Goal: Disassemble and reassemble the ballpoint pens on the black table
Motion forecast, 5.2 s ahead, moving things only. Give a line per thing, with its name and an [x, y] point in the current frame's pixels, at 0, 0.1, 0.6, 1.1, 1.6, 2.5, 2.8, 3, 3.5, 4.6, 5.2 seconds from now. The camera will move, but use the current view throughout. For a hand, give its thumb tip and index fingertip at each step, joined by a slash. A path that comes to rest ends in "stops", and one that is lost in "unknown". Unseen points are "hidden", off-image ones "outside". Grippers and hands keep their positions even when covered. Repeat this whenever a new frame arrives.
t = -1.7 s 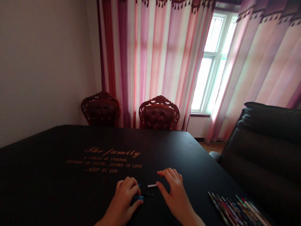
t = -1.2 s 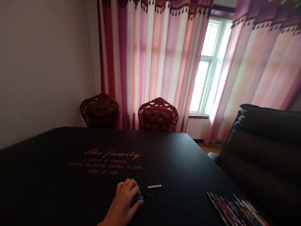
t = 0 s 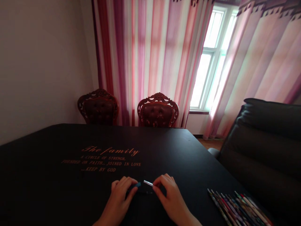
blue patterned pen barrel: [134, 185] [134, 185] [134, 185] [134, 185] [134, 185] [131, 185] [132, 185] [133, 185] [134, 185] [138, 186] [138, 191]
white ink refill of the blue pen: [150, 183] [148, 185] [149, 187] [149, 193] [152, 189] [157, 181] [156, 182] [152, 186] [151, 185] [156, 182] hidden
blue pen grip section: [138, 185] [139, 184] [141, 189] [144, 194] [144, 197] [160, 182] [160, 183] [156, 186] [155, 185] [160, 182] [153, 189]
left hand: [137, 187]/[139, 187] [137, 188]/[139, 188] [140, 191]/[142, 187] [144, 196]/[142, 197] [144, 202]/[145, 195] [131, 187]/[134, 189] [131, 187]/[134, 190] [133, 189]/[136, 192] [135, 192]/[137, 181] [135, 189]/[136, 188] [138, 192]/[139, 191]
right hand: [156, 186]/[155, 188] [155, 188]/[154, 190] [156, 185]/[153, 183] [151, 193]/[152, 194] [149, 194]/[148, 194] [164, 182]/[162, 181] [163, 183]/[161, 181] [159, 187]/[158, 184] [158, 184]/[157, 183] [161, 184]/[162, 181] [157, 186]/[158, 190]

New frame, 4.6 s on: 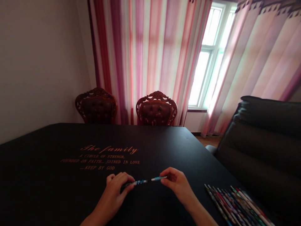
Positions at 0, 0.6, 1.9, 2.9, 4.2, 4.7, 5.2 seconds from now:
blue pen grip section: [159, 178] [152, 185] [151, 184] [151, 183] hidden hidden hidden
bunch of assorted ballpoint pens: [232, 205] [232, 205] [232, 205] [232, 205] [232, 205] [232, 205] [223, 202]
left hand: [134, 186]/[135, 185] [137, 189]/[138, 188] [137, 189]/[137, 182] [125, 169]/[134, 177] [131, 174]/[137, 179] stops
right hand: [160, 181]/[161, 177] [156, 183]/[156, 186] [154, 179]/[156, 195] [153, 184]/[153, 188] [234, 221]/[248, 212] [226, 212]/[251, 198] [229, 221]/[224, 191]

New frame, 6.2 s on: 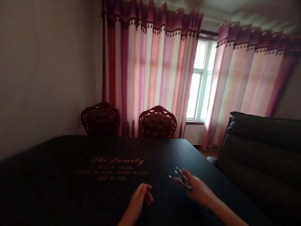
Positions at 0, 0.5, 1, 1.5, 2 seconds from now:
bunch of assorted ballpoint pens: [183, 180] [143, 159] [144, 160] [149, 164] [150, 164]
right hand: [194, 194]/[183, 172] [148, 165]/[143, 154] [147, 166]/[147, 156] [156, 174]/[157, 162] [164, 175]/[161, 167]

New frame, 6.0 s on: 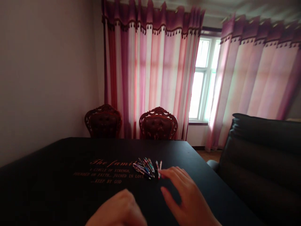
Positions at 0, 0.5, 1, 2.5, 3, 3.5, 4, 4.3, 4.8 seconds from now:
red-and-white patterned pen barrel: [157, 166] [157, 165] [154, 165] [145, 195] [147, 196] [147, 195] [147, 193] stops
white pen grip section: [159, 175] [159, 173] hidden [155, 195] [156, 196] [156, 195] [158, 193] [157, 193] [155, 193]
right hand: [167, 194]/[159, 179] [159, 176]/[159, 174] [159, 171]/[158, 178] [159, 191]/[160, 201] [158, 189]/[160, 206] [159, 190]/[161, 203] [161, 186]/[165, 203] [161, 188]/[164, 199] [158, 191]/[160, 198]

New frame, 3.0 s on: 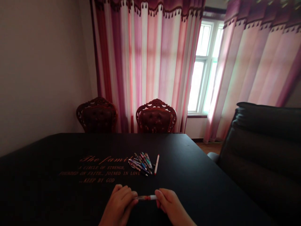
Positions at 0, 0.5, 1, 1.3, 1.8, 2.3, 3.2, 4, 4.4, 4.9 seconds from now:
red-and-white patterned pen barrel: [142, 198] [141, 197] [142, 195] [141, 196] [139, 194] [140, 195] [140, 197] [140, 199] [131, 194] [133, 198]
white pen grip section: [153, 197] [153, 196] [155, 194] [154, 194] [152, 194] [152, 195] [153, 197] [151, 199] [166, 194] [167, 194]
left hand: [137, 202]/[139, 201] [138, 196]/[137, 206] [138, 199]/[139, 199] [137, 194]/[135, 208] [136, 192]/[136, 199] [137, 193]/[137, 200] [137, 193]/[136, 203] [139, 198]/[138, 202] [133, 195]/[132, 195] [134, 199]/[134, 199]
right hand: [155, 189]/[158, 208] [157, 191]/[158, 205] [158, 186]/[163, 204] [158, 188]/[162, 201] [156, 191]/[157, 198] [155, 195]/[155, 197] [156, 199]/[157, 198] [155, 196]/[154, 202] [165, 196]/[164, 194] [166, 196]/[165, 195]

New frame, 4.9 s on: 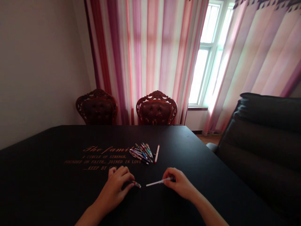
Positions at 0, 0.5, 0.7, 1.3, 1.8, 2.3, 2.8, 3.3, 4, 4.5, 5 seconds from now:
red-and-white patterned pen barrel: [134, 183] [130, 178] [130, 178] [131, 178] [131, 178] [131, 179] [123, 165] [124, 165] [133, 170] [132, 172] [132, 168]
white pen grip section: [166, 180] [165, 181] [161, 184] [163, 180] [161, 192] [160, 198] stops
white ink refill of the white pen: [155, 183] [153, 186] [148, 189] [147, 188] [142, 193] stops
small pen clicker plunger: hidden [139, 187] [139, 187] [139, 187] [139, 187] [139, 187] [139, 187] [138, 177] [138, 163] [136, 168] hidden
left hand: [135, 184]/[136, 183] [130, 178]/[129, 178] [133, 181]/[133, 177] [137, 194]/[137, 193] [133, 197]/[133, 194] [129, 180]/[129, 177] [123, 164]/[128, 169] [124, 168]/[125, 167] [132, 174]/[133, 172] [133, 174]/[134, 172] [131, 172]/[133, 171]
right hand: [165, 182]/[164, 181] [163, 183]/[162, 182] [159, 188]/[158, 184] [165, 178]/[163, 177] [166, 193]/[164, 190] [161, 184]/[158, 183] [158, 179]/[157, 181] [139, 186]/[137, 187] [141, 162]/[139, 162] [139, 167]/[137, 167] [140, 164]/[139, 163]

